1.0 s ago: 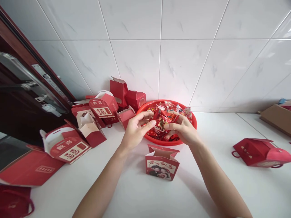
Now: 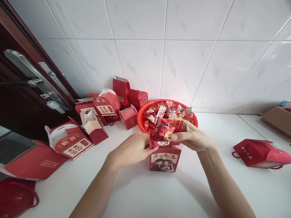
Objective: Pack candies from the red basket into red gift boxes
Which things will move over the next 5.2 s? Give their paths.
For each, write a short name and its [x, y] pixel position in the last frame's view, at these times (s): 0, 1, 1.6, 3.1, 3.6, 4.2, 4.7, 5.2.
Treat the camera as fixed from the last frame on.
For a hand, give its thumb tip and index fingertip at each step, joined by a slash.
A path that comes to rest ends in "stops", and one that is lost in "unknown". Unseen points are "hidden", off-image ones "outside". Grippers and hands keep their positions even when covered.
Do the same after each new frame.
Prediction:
red gift box with bride and groom picture: [163, 161] [163, 160] [162, 159] [163, 171] [168, 170] [167, 173] [166, 172] [168, 159]
bunch of red snack packets: [167, 131] [166, 139] [167, 133] [160, 173] [166, 169] [166, 173] [163, 173] [165, 158]
right hand: [170, 139]/[163, 124] [173, 149]/[166, 131] [172, 139]/[164, 122] [172, 173]/[168, 178] [171, 159]/[170, 165] [168, 167]/[165, 174] [168, 164]/[160, 166] [198, 178]/[183, 155]

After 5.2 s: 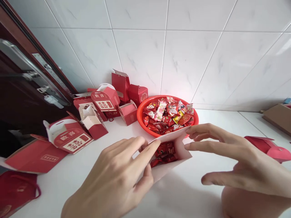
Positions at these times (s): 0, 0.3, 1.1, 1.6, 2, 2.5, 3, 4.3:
red gift box with bride and groom picture: [167, 154] [163, 152] [168, 134] [168, 144] [166, 149] [164, 151] [165, 153] [164, 154]
bunch of red snack packets: [165, 154] [159, 153] [163, 138] [168, 147] hidden hidden hidden hidden
left hand: [145, 157]/[162, 144] [145, 147]/[159, 137] [138, 137]/[153, 133] [149, 141]/[162, 132] [157, 137]/[159, 123] [154, 126]/[154, 111] [154, 126]/[152, 106] [160, 128]/[160, 120]
right hand: [198, 174]/[183, 151] [178, 154]/[169, 142] [190, 141]/[184, 147] [188, 142]/[185, 151] [181, 131]/[180, 133] [172, 128]/[175, 124] [173, 125]/[170, 113] [174, 133]/[175, 138]

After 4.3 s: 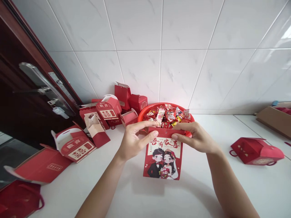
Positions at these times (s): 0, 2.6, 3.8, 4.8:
red gift box with bride and groom picture: [164, 154] hidden [263, 146] [263, 146]
cream and red open gift box: [96, 131] [96, 132] [161, 154] [160, 157]
left hand: [159, 132]/[159, 125] [93, 123]/[88, 118] [150, 146]/[159, 142] [152, 130]/[154, 131]

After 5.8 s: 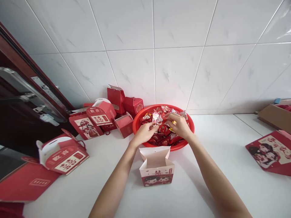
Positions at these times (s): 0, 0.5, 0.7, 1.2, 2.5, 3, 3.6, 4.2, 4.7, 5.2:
handful of red wrapped candies: [167, 119] [162, 122] [164, 124] [165, 123] [165, 119] [179, 118] [179, 119] [171, 118] [168, 120] [172, 117]
pink and white candy packet: [156, 119] [156, 119] [156, 119] [156, 119] [156, 119] [156, 119] [155, 121] [155, 135] stops
left hand: [159, 125]/[159, 125] [160, 127]/[157, 116] [159, 130]/[159, 118] [161, 123]/[161, 121] [160, 124]/[158, 121] [157, 123]/[160, 122] [157, 132]/[163, 129] [166, 128]/[165, 122] [162, 123]/[161, 121] [149, 129]/[150, 123]
right hand: [167, 121]/[164, 123] [163, 121]/[165, 114] [166, 124]/[167, 117] [167, 119]/[169, 120] [169, 118]/[168, 113] [174, 115]/[176, 113] [177, 117]/[177, 110] [165, 120]/[168, 123] [163, 122]/[169, 122] [167, 118]/[169, 116]

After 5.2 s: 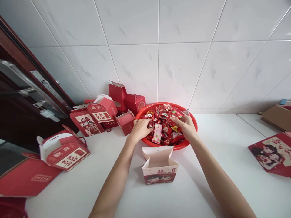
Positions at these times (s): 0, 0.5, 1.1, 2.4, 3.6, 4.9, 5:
handful of red wrapped candies: [176, 116] [175, 118] [171, 119] [170, 121] [172, 121] [173, 119] [170, 119]
left hand: [151, 127]/[152, 121] [162, 123]/[158, 119] [163, 119]/[162, 121] [145, 127]/[147, 126] [151, 130]/[156, 129] [164, 119]/[161, 120] [162, 118]/[158, 119]
right hand: [171, 117]/[172, 114] [170, 117]/[172, 118] [166, 124]/[169, 120] [164, 125]/[169, 121] [166, 125]/[170, 121] [167, 121]/[168, 120] [168, 120]/[169, 119]

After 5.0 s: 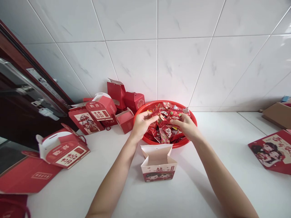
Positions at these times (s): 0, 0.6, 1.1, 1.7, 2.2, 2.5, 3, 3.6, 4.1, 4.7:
handful of red wrapped candies: [169, 117] [167, 118] [167, 119] [175, 115] [172, 117] [171, 117] [176, 114] [179, 112] [179, 111] [175, 114]
pink and white candy packet: [164, 136] [164, 136] [164, 136] [164, 136] [164, 136] [164, 136] [164, 136] [162, 132] [151, 114] [151, 114]
left hand: [161, 116]/[156, 117] [167, 124]/[166, 120] [167, 119]/[163, 125] [142, 118]/[146, 116] [147, 122]/[149, 123] [147, 125]/[148, 126] [147, 125]/[149, 121] [165, 129]/[166, 125] [164, 133]/[166, 131] [154, 122]/[159, 118]
right hand: [167, 118]/[168, 117] [166, 120]/[164, 120] [166, 122]/[165, 119] [172, 114]/[172, 114] [171, 115]/[173, 117] [170, 116]/[174, 117] [175, 114]/[176, 112] [178, 112]/[178, 109] [178, 111]/[179, 110] [174, 115]/[175, 113]

